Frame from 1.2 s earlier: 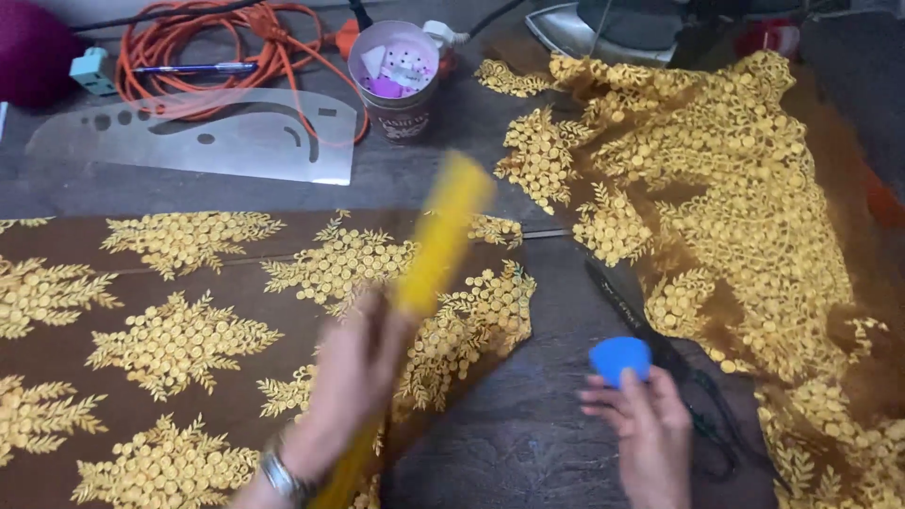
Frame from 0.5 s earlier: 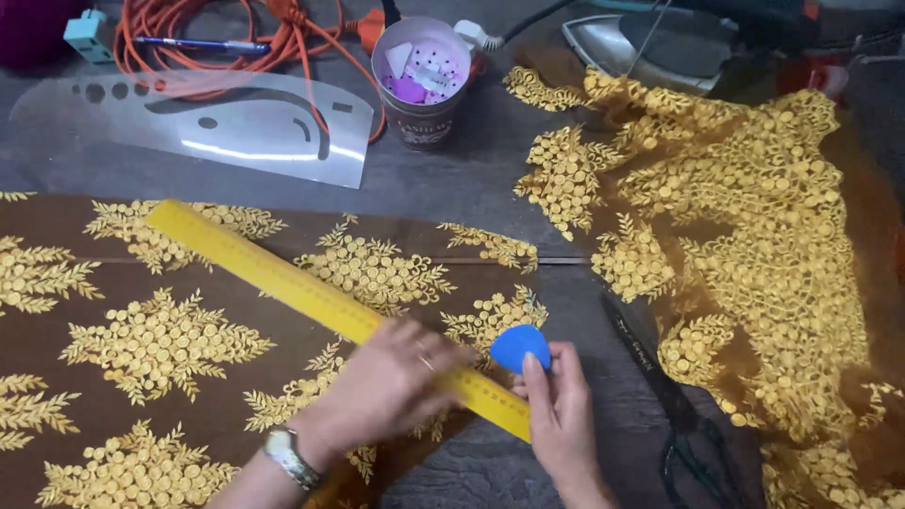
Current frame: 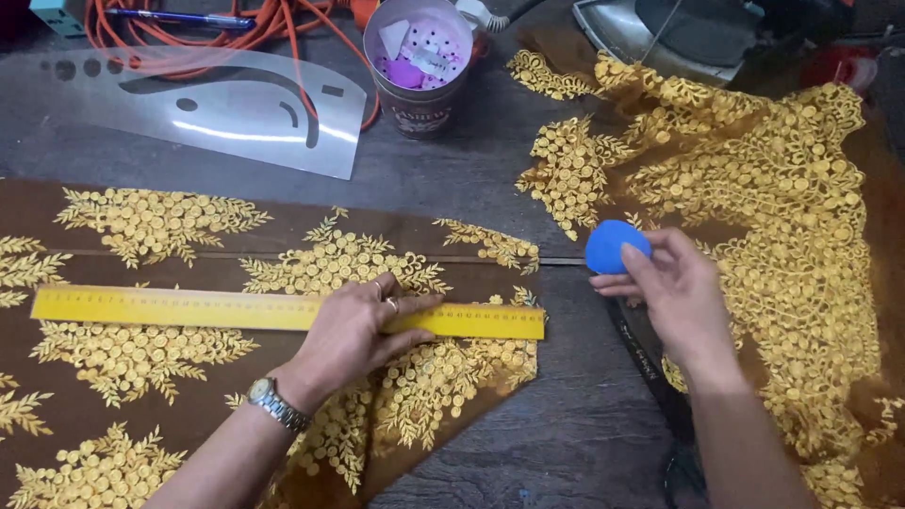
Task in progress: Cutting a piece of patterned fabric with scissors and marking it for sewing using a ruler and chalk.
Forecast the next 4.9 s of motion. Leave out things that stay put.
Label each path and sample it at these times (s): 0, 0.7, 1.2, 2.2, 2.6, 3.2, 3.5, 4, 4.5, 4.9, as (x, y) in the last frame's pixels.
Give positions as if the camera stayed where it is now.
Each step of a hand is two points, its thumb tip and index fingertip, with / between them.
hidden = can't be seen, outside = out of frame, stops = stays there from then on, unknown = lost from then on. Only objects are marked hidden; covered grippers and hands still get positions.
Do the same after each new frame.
yellow ruler: (288, 312) (301, 300) (296, 299) (273, 292) (275, 293) (273, 292) (272, 293) (303, 312) (299, 327) (299, 329)
blue tailor's chalk: (617, 247) (579, 229) (568, 234) (545, 261) (535, 268) (528, 271) (526, 268) (556, 274) stops
left hand: (430, 334)/(435, 298) (438, 327)/(444, 290) (438, 326)/(444, 291) (442, 322)/(445, 295) (436, 324)/(442, 295) (440, 322)/(448, 291) (441, 323)/(448, 291) (439, 351)/(442, 317) (436, 360)/(444, 325) (438, 358)/(445, 321)
right hand: (635, 253)/(633, 245) (589, 232)/(591, 221) (576, 244)/(576, 226) (543, 270)/(538, 261) (534, 271)/(524, 264) (534, 277)/(518, 269) (534, 276)/(518, 270) (560, 278)/(552, 271) stops

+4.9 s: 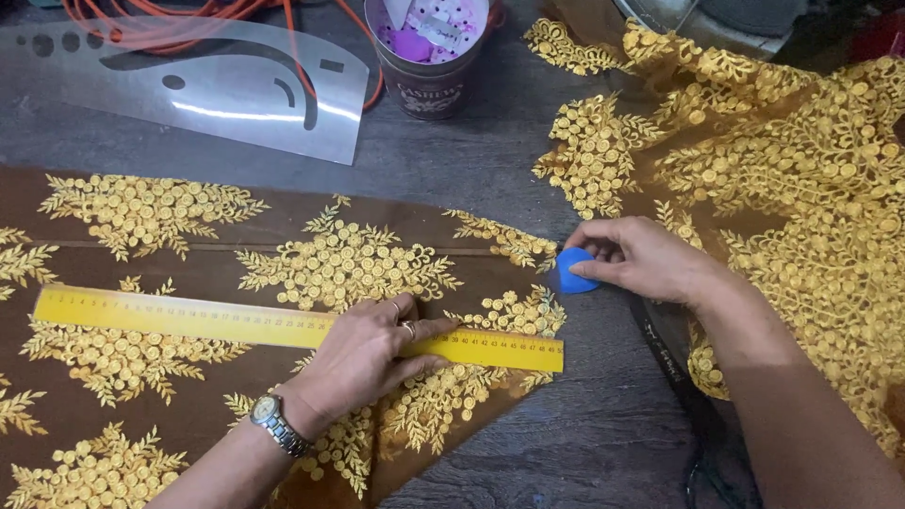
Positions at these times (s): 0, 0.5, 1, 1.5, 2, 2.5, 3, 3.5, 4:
yellow ruler: (300, 328) (284, 327) (278, 326) (274, 326) (330, 336) (655, 282) (678, 298) stops
blue tailor's chalk: (575, 270) (571, 272) (547, 297) (549, 297) (546, 410) (800, 378) (683, 343) (576, 291) (573, 293)
brown fabric panel with gold floral embroidery: (184, 353) (184, 353) (184, 353) (184, 353) (184, 353) (184, 353) (184, 353) (141, 362) (124, 400)
left hand: (448, 360)/(455, 320) (445, 360)/(456, 322) (448, 360)/(454, 327) (451, 359)/(456, 324) (486, 388)/(502, 348) (355, 397)/(341, 352) (374, 488)/(325, 423) (311, 493)/(312, 489) outside
right hand: (579, 273)/(572, 263) (577, 279)/(571, 265) (554, 312)/(531, 293) (553, 310)/(529, 302) (547, 409)/(536, 403) (810, 378)/(814, 373) (690, 342)/(694, 331) (582, 283)/(593, 273) (525, 340)/(562, 333)

